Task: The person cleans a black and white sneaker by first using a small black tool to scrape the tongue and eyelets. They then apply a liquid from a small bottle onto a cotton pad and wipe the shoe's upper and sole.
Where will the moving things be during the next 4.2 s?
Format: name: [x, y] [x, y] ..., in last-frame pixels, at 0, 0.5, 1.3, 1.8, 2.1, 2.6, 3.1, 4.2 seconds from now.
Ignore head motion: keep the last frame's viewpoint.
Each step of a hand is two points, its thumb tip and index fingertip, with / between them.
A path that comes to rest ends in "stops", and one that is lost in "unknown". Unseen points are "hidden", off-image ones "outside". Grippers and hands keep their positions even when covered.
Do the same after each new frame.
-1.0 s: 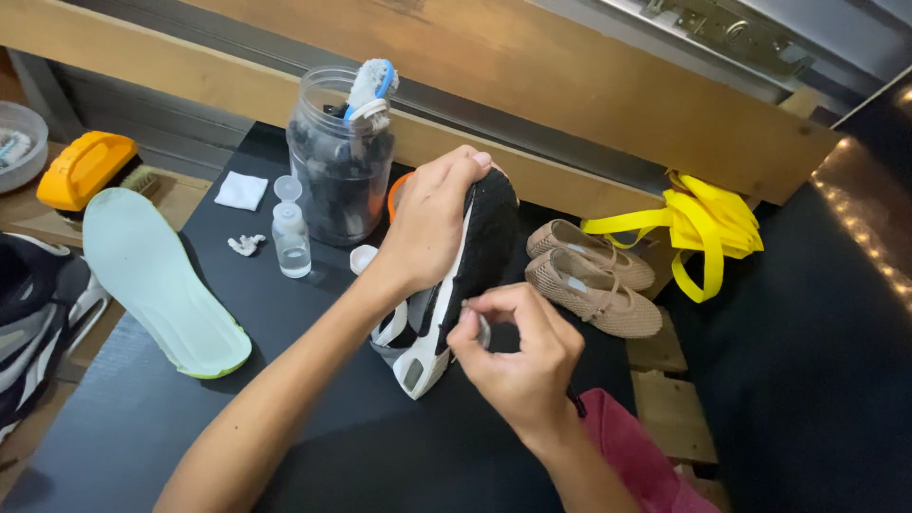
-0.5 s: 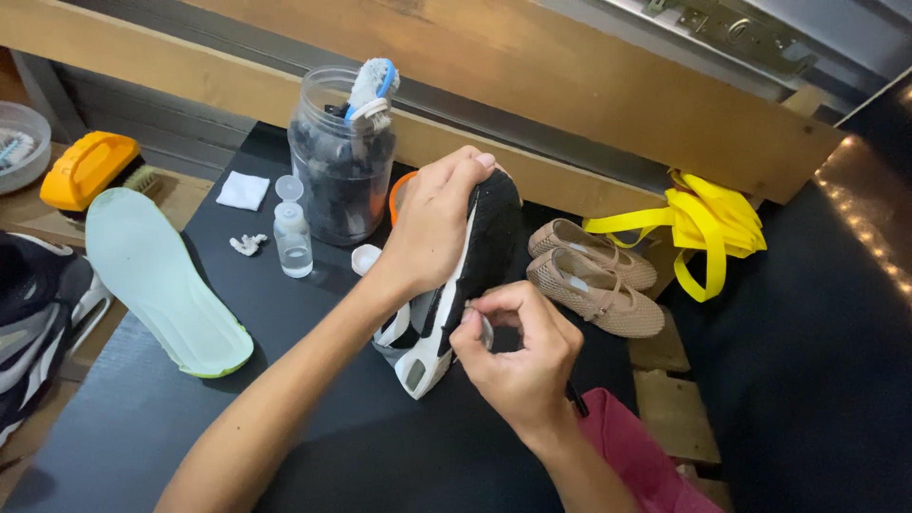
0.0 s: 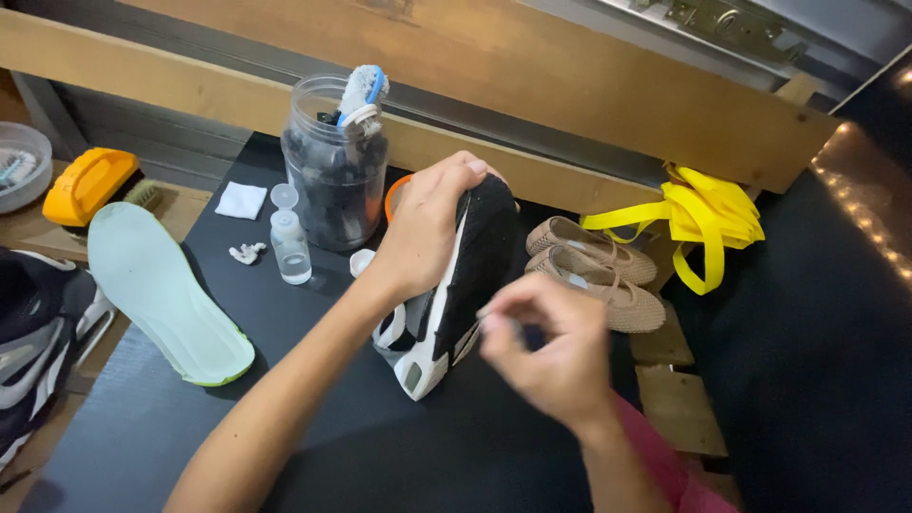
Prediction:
black, grey and white sneaker: [450, 288] [454, 286] [356, 446] [395, 414] [412, 408] [398, 402] [382, 405] [372, 406]
small white cotton pad wad: [483, 312] [578, 284] [507, 263] [493, 332] [511, 346] [516, 345] [495, 319] [483, 312]
left hand: [469, 167]/[502, 206] [488, 198]/[515, 202] [512, 332]/[455, 303] [510, 377]/[480, 325] [510, 390]/[479, 333] [481, 373]/[495, 359] [489, 318]/[485, 331] [470, 296]/[468, 330]
right hand: [489, 315]/[488, 319] [586, 282]/[591, 281] [514, 262]/[509, 241] [495, 329]/[492, 324] [498, 338]/[496, 337] [506, 335]/[500, 335] [492, 315]/[489, 312] [491, 311]/[482, 312]

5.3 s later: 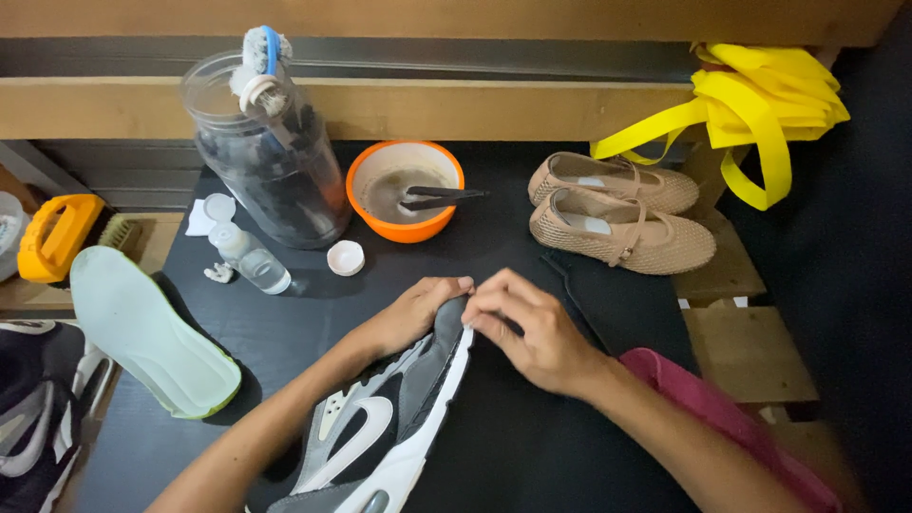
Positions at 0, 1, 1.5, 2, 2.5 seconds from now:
left hand: [463, 273]/[470, 312] [466, 275]/[477, 309] [474, 279]/[486, 314] [481, 287]/[485, 292] [471, 284]/[475, 291]
right hand: [474, 313]/[463, 316] [483, 294]/[471, 296] [490, 293]/[482, 293] [484, 296]/[480, 278] [487, 292]/[483, 280]

